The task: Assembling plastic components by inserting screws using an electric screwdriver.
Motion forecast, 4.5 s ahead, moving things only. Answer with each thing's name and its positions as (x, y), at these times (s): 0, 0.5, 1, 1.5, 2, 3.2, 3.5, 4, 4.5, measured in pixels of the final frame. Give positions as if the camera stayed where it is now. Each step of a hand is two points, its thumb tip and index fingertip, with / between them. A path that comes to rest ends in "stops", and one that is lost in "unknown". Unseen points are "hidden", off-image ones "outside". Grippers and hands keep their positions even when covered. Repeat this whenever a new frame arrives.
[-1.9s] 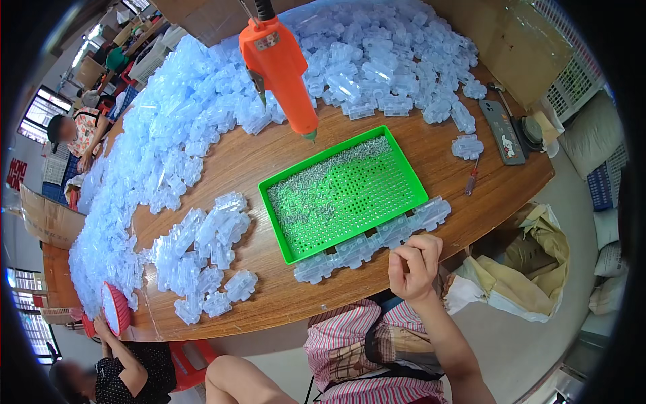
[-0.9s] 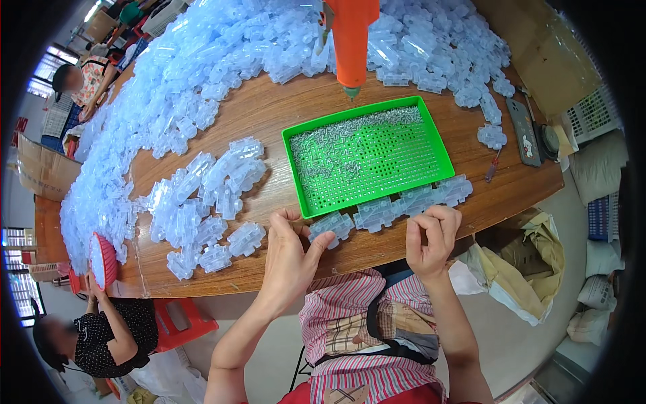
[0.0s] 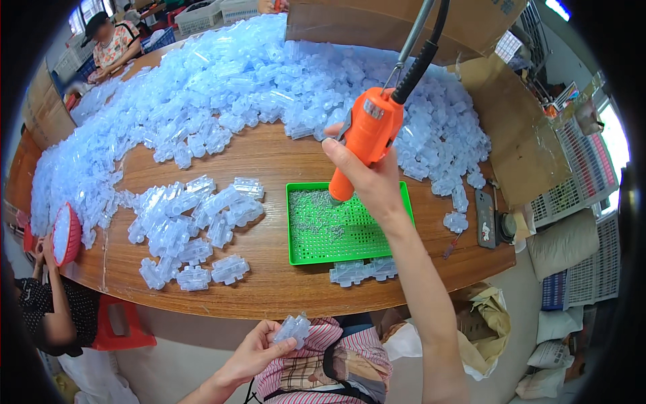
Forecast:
orange electric screwdriver: (365, 139) (380, 174) (342, 308) (328, 317) (326, 330) (327, 321) (328, 326) (340, 312) (322, 317)
clear bluish plastic component: (292, 330) (309, 331) (308, 325) (306, 325) (308, 325) (309, 322) (308, 320) (296, 327) (298, 324)
left hand: (290, 340)/(287, 332) (312, 338)/(309, 333) (309, 329)/(317, 325) (309, 329)/(317, 324) (311, 331)/(317, 322) (313, 327)/(310, 321) (313, 327)/(309, 321) (301, 330)/(293, 324) (305, 327)/(294, 322)
right hand: (326, 148)/(333, 134) (425, 160)/(361, 144) (375, 336)/(323, 283) (349, 354)/(311, 298) (327, 369)/(301, 310) (342, 363)/(304, 308) (336, 366)/(300, 311) (382, 357)/(316, 289) (351, 355)/(299, 302)

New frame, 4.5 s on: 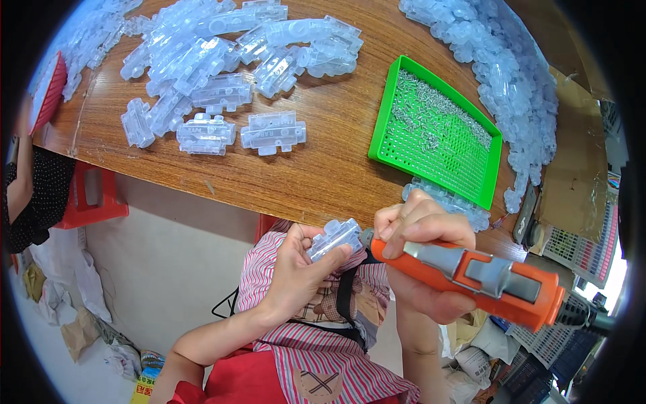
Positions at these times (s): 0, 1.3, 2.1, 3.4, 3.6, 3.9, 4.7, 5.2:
orange electric screwdriver: (469, 278) (555, 266) (556, 260) (499, 288) (493, 281) (480, 288) (518, 285) (481, 281)
clear bluish plastic component: (335, 240) (312, 125) (336, 144) stops
clear bluish plastic component: (422, 192) (422, 192) (426, 204) (345, 245) (347, 244) (351, 242) (348, 246) (347, 239)
clear bluish plastic component: (273, 133) (273, 88) (270, 93) stops
left hand: (343, 247)/(327, 235) (319, 140)/(301, 109) (400, 217)/(421, 187) (359, 255)/(346, 244) (360, 253)/(350, 248) (357, 252)/(348, 247) (346, 248)/(350, 236) (346, 249)/(339, 237)
right hand: (479, 341)/(415, 233) (567, 294)/(535, 212) (559, 274)/(532, 211) (501, 338)/(439, 242) (489, 328)/(425, 235) (454, 333)/(415, 245) (524, 351)/(488, 239) (467, 325)/(412, 228)

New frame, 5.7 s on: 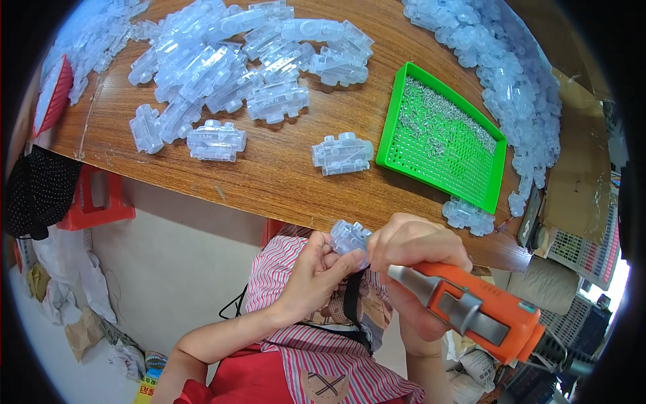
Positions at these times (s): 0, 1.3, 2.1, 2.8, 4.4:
orange electric screwdriver: (466, 306) (465, 305) (569, 247) (563, 282) (472, 298)
clear bluish plastic component: (349, 239) (344, 239) (337, 175) (342, 179) (342, 179)
clear bluish plastic component: (459, 214) (459, 214) (459, 214) (449, 229) (353, 250)
left hand: (354, 254)/(346, 244) (353, 247)/(333, 237) (334, 188)/(299, 162) (431, 243)/(451, 222) (355, 253)/(344, 257)
right hand: (422, 348)/(395, 257) (407, 300)/(397, 253) (555, 228)/(552, 193) (555, 263)/(552, 241) (451, 355)/(415, 255)

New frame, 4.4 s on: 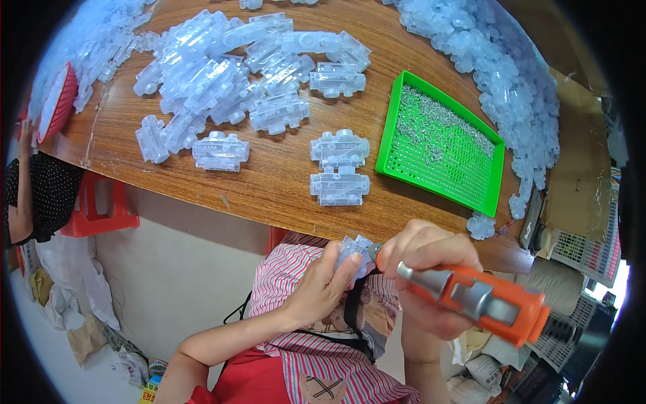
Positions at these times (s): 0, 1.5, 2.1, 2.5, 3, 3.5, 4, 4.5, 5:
orange electric screwdriver: (469, 298) (462, 309) (485, 308) (469, 299) (462, 314) (529, 176) (574, 85) stops
clear bluish plastic component: (339, 187) (339, 187) (339, 187) (339, 187) (339, 187) (339, 187) (339, 187) (359, 222) (493, 311)
clear bluish plastic component: (354, 257) (352, 251) (340, 250) (342, 252) (343, 250) (342, 246) (336, 187) (340, 184) (300, 182)
left hand: (356, 259)/(345, 263) (357, 264)/(349, 255) (352, 256)/(341, 242) (353, 259)/(339, 243) (351, 255)/(340, 242) (337, 262)/(333, 224) (330, 220)/(324, 168) (327, 203)/(331, 164) (289, 193)/(285, 164)
right hand: (450, 355)/(412, 258) (438, 366)/(409, 266) (485, 381)/(454, 287) (469, 374)/(432, 277) (422, 358)/(405, 272) (529, 182)/(531, 138) (390, 219)/(413, 186) (350, 237)/(375, 218) (473, 315)/(490, 315)

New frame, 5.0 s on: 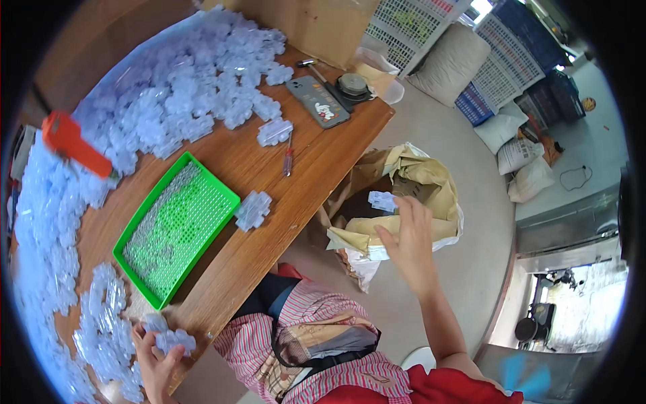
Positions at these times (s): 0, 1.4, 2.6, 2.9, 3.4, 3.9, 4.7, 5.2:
orange electric screwdriver: (77, 144) (77, 144) (147, 144) (165, 257) (196, 329) (214, 344) (229, 307) (253, 323)
clear bluish plastic component: (252, 210) (252, 210) (252, 339) (254, 329) (258, 325) (260, 322) (254, 320) (252, 323)
right hand: (375, 228)/(389, 204) (284, 227)/(304, 189) (99, 238)/(99, 174) (132, 336)/(117, 300) (168, 383)/(164, 347) (188, 397)/(176, 359) (175, 390)/(163, 351) (189, 399)/(177, 359)

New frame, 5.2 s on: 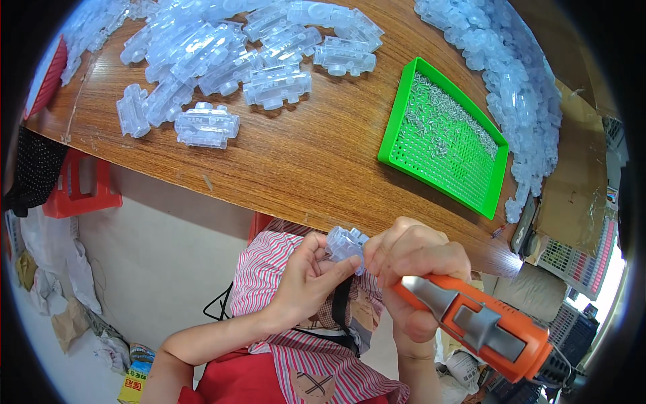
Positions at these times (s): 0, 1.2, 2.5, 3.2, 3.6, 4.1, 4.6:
orange electric screwdriver: (469, 318) (482, 310) (490, 7) stops
clear bluish plastic component: (347, 247) (343, 248) (450, 262) hidden hidden hidden hidden
clear bluish plastic component: (319, 14) (319, 14) (319, 14) (319, 14) (319, 14) (324, 15) (407, 212)
left hand: (353, 262)/(344, 246) (354, 254)/(335, 242) (487, 297)/(491, 255) unknown
right hand: (424, 349)/(408, 261) (441, 344)/(427, 254) (473, 294)/(487, 274) (431, 236)/(429, 259) (426, 232)/(426, 255) (427, 231)/(427, 255) (417, 231)/(432, 190)

